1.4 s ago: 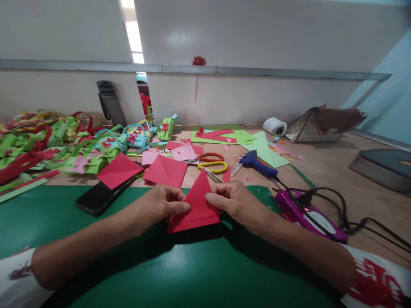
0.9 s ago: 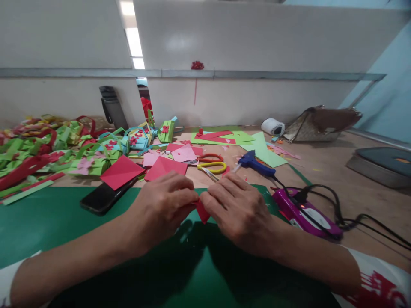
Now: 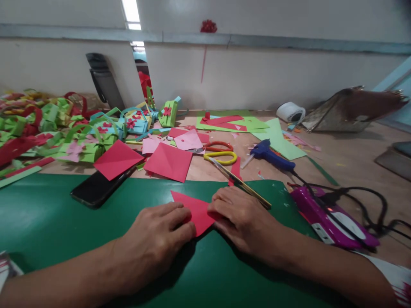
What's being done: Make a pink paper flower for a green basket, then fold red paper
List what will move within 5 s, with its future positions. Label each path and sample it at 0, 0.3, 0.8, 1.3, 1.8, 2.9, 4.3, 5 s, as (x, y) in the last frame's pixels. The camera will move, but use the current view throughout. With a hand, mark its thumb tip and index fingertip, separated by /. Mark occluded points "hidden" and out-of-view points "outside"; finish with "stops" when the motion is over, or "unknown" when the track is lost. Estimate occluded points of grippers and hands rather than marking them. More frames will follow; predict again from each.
small red paper square: (196, 213) (193, 210) (194, 208) (194, 206) (194, 207) (194, 207) (194, 207) (195, 203)
left hand: (187, 228)/(191, 234) (181, 224)/(187, 230) (183, 216)/(183, 230) (184, 215)/(183, 225) (183, 212)/(179, 224) (181, 214)/(178, 222) (180, 214)/(177, 224) (185, 215)/(203, 223)
right hand: (212, 215)/(212, 219) (211, 217)/(210, 226) (212, 218)/(218, 223) (214, 209)/(224, 221) (217, 208)/(225, 218) (217, 208)/(227, 219) (222, 210)/(228, 222) (225, 211)/(203, 219)

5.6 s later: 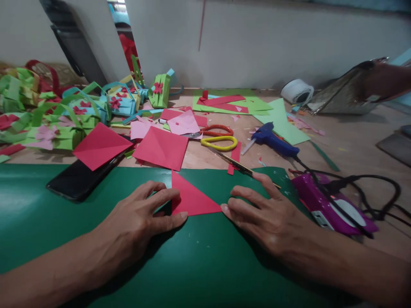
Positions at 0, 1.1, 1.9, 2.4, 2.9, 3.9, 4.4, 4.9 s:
small red paper square: (190, 198) (195, 197) (190, 201) (200, 216) (207, 217) (206, 227) (208, 231) (210, 235)
yellow utility knife: (247, 171) (247, 171) (247, 171) (247, 171) (257, 172) (259, 241) (266, 249) (267, 243)
left hand: (164, 213)/(186, 219) (200, 261)/(207, 228) (154, 246)/(175, 230) (192, 204)/(197, 204) (203, 222)/(197, 216) (201, 229)/(196, 234) (200, 229)/(195, 240) (200, 233)/(196, 246)
right hand: (239, 216)/(228, 217) (226, 231)/(210, 222) (245, 223)/(226, 216) (260, 197)/(243, 194) (267, 173)/(265, 176) (281, 233)/(273, 242) (288, 239)/(274, 245) unknown

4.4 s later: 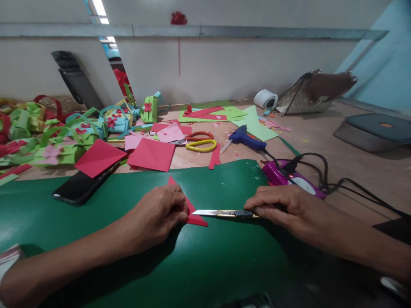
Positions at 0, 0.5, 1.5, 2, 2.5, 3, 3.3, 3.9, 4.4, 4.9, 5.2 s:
small red paper square: (191, 213) (193, 216) (189, 199) (188, 199) (189, 198) (194, 201) (194, 202) (194, 201) (195, 201) (198, 195) (191, 195)
yellow utility knife: (230, 213) (230, 209) (231, 201) (226, 196) (227, 204) (226, 205) (227, 207) (222, 210) (221, 210) (224, 197) (221, 196)
left hand: (185, 213)/(181, 222) (185, 216)/(181, 226) (181, 199)/(179, 206) (181, 199)/(178, 207) (181, 198)/(180, 206) (188, 198)/(186, 206) (188, 199)/(186, 207) (188, 199)/(185, 207) (188, 199)/(186, 206) (193, 194)/(191, 200) (185, 197)/(184, 201)

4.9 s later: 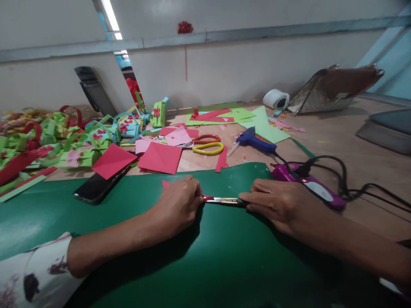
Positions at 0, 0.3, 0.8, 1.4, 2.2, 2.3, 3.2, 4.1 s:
small red paper square: (204, 198) (198, 198) (195, 198) (194, 197) (188, 196) (188, 195) stops
yellow utility knife: (231, 201) (227, 199) (226, 200) (223, 204) (217, 203) (217, 200) (217, 194) (215, 204)
left hand: (199, 197)/(198, 203) (192, 200)/(191, 204) (185, 198)/(183, 207) (186, 198)/(183, 207) (179, 206)/(185, 211) (177, 208)/(185, 210) (179, 202)/(184, 210) (175, 204)/(180, 212)
right hand: (248, 204)/(245, 208) (246, 200)/(245, 208) (246, 203)/(246, 212) (248, 208)/(247, 220) (237, 204)/(237, 213) (235, 202)/(236, 210) (235, 196)/(235, 205) (234, 204)/(235, 215)

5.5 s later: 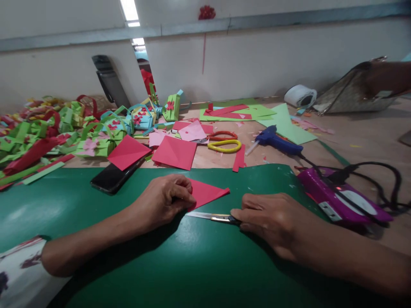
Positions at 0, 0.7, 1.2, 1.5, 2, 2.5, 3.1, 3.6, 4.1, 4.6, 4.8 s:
small red paper square: (202, 193) (209, 198) (205, 198) (204, 198) (197, 196) (198, 197) (201, 188) (203, 192) (193, 196) (174, 185) (148, 166)
yellow utility knife: (222, 218) (241, 170) (229, 175) stops
left hand: (194, 201)/(196, 210) (199, 205)/(197, 209) (200, 214)/(204, 180) (201, 216)/(202, 182) (177, 204)/(188, 171) (191, 194)/(193, 187) (191, 181)/(193, 188) (204, 194)/(205, 192) (180, 188)/(182, 198) (164, 175)/(155, 188) (141, 159)/(135, 172)
right hand: (246, 222)/(250, 234) (247, 184)/(243, 182) (227, 200)/(227, 202) (239, 176)/(240, 179) (217, 200)/(213, 200) (214, 200)/(211, 201) (219, 182)/(213, 186) (211, 189)/(212, 196) (216, 190)/(227, 200) (214, 189)/(219, 198) (210, 177)/(200, 175)

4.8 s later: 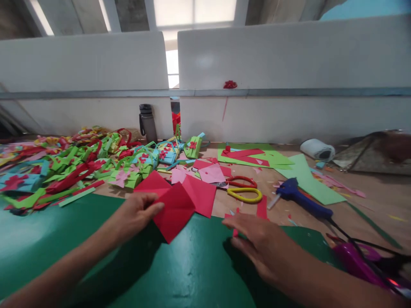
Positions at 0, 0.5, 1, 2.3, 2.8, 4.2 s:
small red paper square: (171, 210) (161, 190) (153, 195) stops
larger folded red paper sheet: (200, 195) (195, 196) (202, 205) (240, 255) (241, 249) (227, 268)
left hand: (170, 206)/(161, 218) (156, 189)/(158, 182) (198, 210)/(201, 216) (228, 251)/(220, 251) (222, 236)/(208, 256) (215, 295)/outside
right hand: (235, 237)/(224, 232) (214, 208)/(214, 210) (218, 212)/(215, 215) (258, 235)/(273, 250) (254, 232)/(260, 240) (268, 280)/(270, 289)

